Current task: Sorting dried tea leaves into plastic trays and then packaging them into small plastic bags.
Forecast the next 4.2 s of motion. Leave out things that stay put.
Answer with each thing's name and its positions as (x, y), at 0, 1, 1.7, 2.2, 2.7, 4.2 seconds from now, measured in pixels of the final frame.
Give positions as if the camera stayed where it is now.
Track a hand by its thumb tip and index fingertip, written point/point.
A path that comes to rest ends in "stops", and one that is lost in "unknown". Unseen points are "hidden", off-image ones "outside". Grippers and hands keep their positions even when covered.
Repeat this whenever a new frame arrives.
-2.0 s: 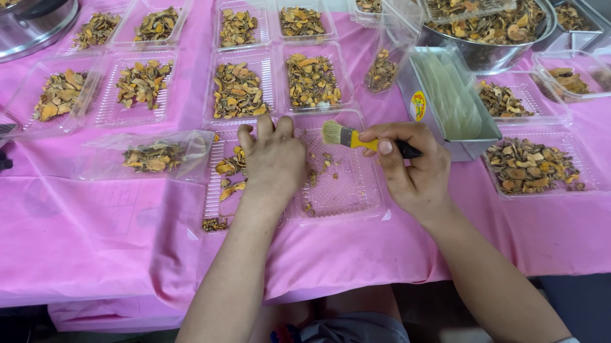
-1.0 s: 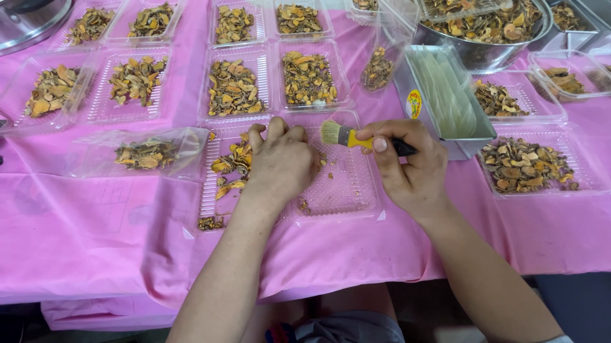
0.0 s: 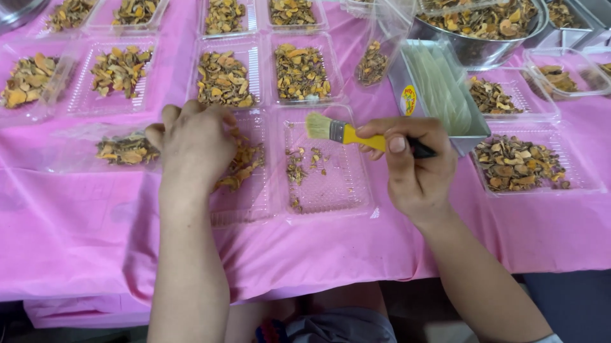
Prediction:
yellow-handled paintbrush: (365, 137) (374, 132) (353, 150) (358, 139) (551, 65) (484, 137)
left hand: (237, 136)/(239, 130) (293, 149)/(295, 143) (281, 125)/(282, 124) (251, 149)/(246, 144) (288, 159)/(282, 151) (290, 144)/(282, 136)
right hand: (399, 139)/(387, 137) (419, 150)/(406, 141) (385, 182)/(375, 165) (377, 154)/(374, 146) (600, 67)/(590, 65) (499, 145)/(509, 117)

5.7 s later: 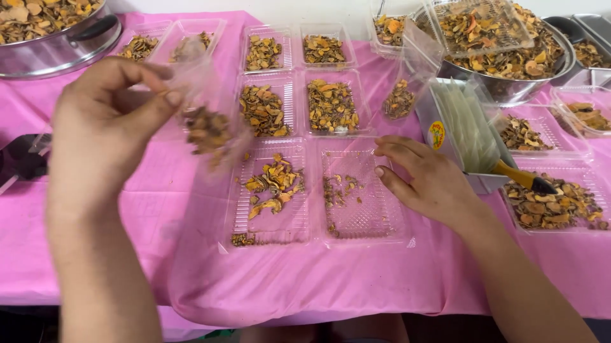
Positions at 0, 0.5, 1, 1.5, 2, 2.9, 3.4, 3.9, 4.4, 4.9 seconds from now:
small zip bag of dried tea: (205, 124) (268, 129) (290, 141) (282, 159) (216, 163) (232, 144) (257, 138) (270, 163) (279, 162) (280, 155)
handful of dried tea pieces: (273, 183) (273, 183) (273, 183) (273, 183) (273, 183) (279, 185) (284, 176) (298, 142) (291, 138) (272, 143)
left hand: (175, 101)/(163, 95) (273, 125)/(261, 121) (265, 167)/(291, 110) (286, 173)/(303, 128) (242, 128)/(238, 137) (253, 136)/(238, 110) (272, 172)/(247, 103) (277, 192)/(264, 135) (296, 192)/(272, 133) (296, 186)/(269, 124)
right hand: (381, 171)/(377, 148) (293, 127)/(280, 102) (324, 137)/(321, 135) (301, 176)/(302, 169) (357, 151)/(368, 134) (310, 215)/(278, 163) (308, 184)/(288, 178) (312, 151)/(295, 137) (306, 148)/(294, 120) (309, 140)/(293, 116)

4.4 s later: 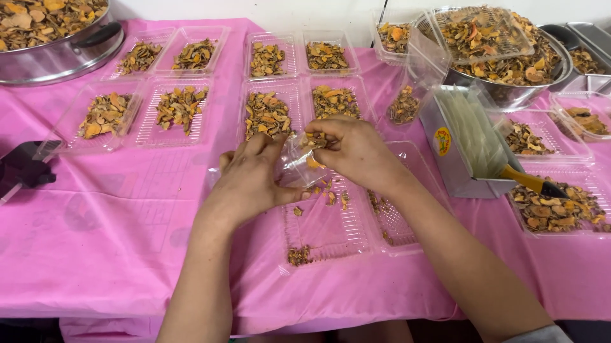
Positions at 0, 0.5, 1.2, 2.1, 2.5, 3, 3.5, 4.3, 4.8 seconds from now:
small zip bag of dried tea: (288, 169) (290, 162) (257, 133) (264, 167) (258, 171) (261, 170) (265, 170) (264, 172) (260, 165)
handful of dried tea pieces: (314, 146) (302, 151) hidden hidden hidden hidden hidden hidden hidden
pinch of dried tea pieces: (327, 193) (327, 193) (327, 193) (327, 193) (327, 193) (327, 193) (327, 193) (303, 201) (310, 206)
left hand: (307, 198)/(282, 139) (309, 193)/(280, 130) (264, 140)/(250, 93) (279, 116)/(278, 132) (270, 112)/(271, 129) (279, 114)/(274, 130) (279, 118)/(278, 135) (279, 118)/(279, 132) (270, 114)/(270, 122)
right hand: (317, 154)/(305, 126) (322, 147)/(306, 122) (352, 112)/(334, 97) (303, 184)/(290, 177) (325, 168)/(310, 162) (330, 180)/(316, 183) (334, 170)/(315, 172) (311, 210)/(300, 195) (331, 213)/(303, 201)

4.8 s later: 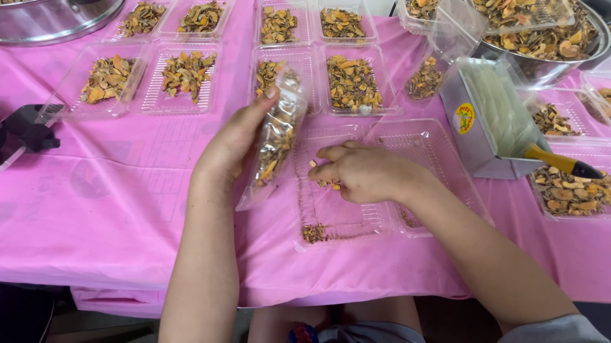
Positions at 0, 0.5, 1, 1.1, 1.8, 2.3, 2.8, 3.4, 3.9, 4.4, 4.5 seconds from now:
small zip bag of dried tea: (276, 136) (292, 109) (302, 116) (305, 117) (310, 124) (280, 111) (282, 149) (285, 155) stops
pinch of dried tea pieces: (327, 181) (334, 170) (369, 121) (371, 113) (351, 109) hidden hidden hidden hidden hidden hidden
left hand: (292, 78)/(286, 92) (320, 135)/(279, 71) (308, 151)/(294, 88) (311, 151)/(296, 91) (324, 150)/(305, 94) (276, 110)/(282, 72) (292, 114)/(305, 123) (296, 114)/(301, 126) (296, 116)/(301, 130) (299, 115)/(303, 131) (303, 113)/(307, 129)
right hand: (344, 191)/(315, 178) (341, 176)/(320, 167) (361, 134)/(346, 126) (366, 125)/(351, 106) (346, 112)/(335, 85) (389, 75)/(385, 50) (358, 169)/(346, 157) (359, 147)/(352, 148) (355, 155)/(344, 156) (337, 161)/(326, 159) (323, 171)/(316, 168)

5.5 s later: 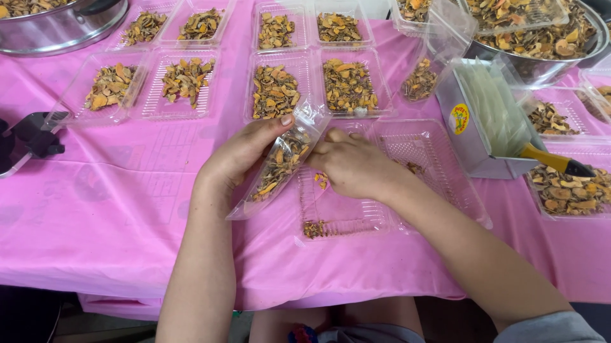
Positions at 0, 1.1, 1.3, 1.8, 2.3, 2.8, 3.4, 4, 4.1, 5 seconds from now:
small zip bag of dried tea: (283, 160) (284, 161) (283, 160) (280, 123) (310, 124) (283, 118) (285, 120) (285, 122) (285, 122) (298, 122)
left hand: (308, 116)/(309, 126) (301, 119)/(303, 128) (301, 120)/(302, 129) (306, 135)/(275, 90) (331, 151)/(302, 94) (306, 127)/(268, 83) (307, 128)/(270, 87) (307, 129)/(271, 88) (307, 129)/(272, 88) (319, 143)/(286, 92)
right hand: (331, 170)/(317, 166) (320, 184)/(315, 180) (320, 183)/(319, 182) (338, 149)/(330, 148) (346, 89)/(337, 78) (342, 169)/(335, 163) (334, 163)/(330, 165) (330, 163)/(323, 167) (326, 171)/(328, 169) (352, 93)/(343, 89)

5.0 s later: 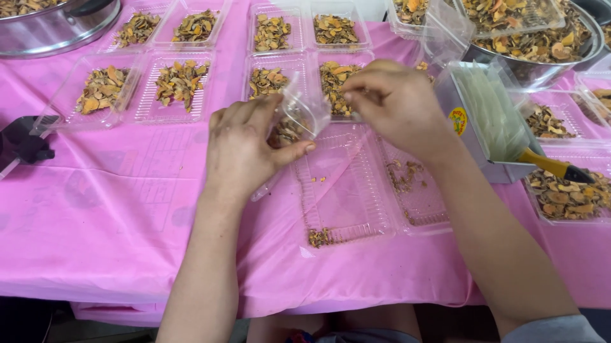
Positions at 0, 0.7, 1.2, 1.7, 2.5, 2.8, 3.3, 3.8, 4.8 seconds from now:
small zip bag of dried tea: (291, 127) (281, 126) (280, 126) (279, 126) (276, 125) (277, 124) (301, 130) (317, 123) (306, 128)
left hand: (313, 148)/(280, 96) (305, 139)/(268, 92) (305, 139)/(269, 92) (304, 138)/(266, 91) (301, 137)/(263, 91) (301, 137)/(263, 91) (322, 154)/(288, 99) (333, 156)/(298, 96) (348, 155)/(276, 86)
right hand: (346, 97)/(337, 93) (326, 183)/(309, 175) (343, 165)/(326, 173) (336, 176)/(324, 180) (336, 180)/(323, 182) (332, 178)/(331, 184) (349, 105)/(345, 110) (343, 90)/(349, 91) (332, 111)/(327, 120)

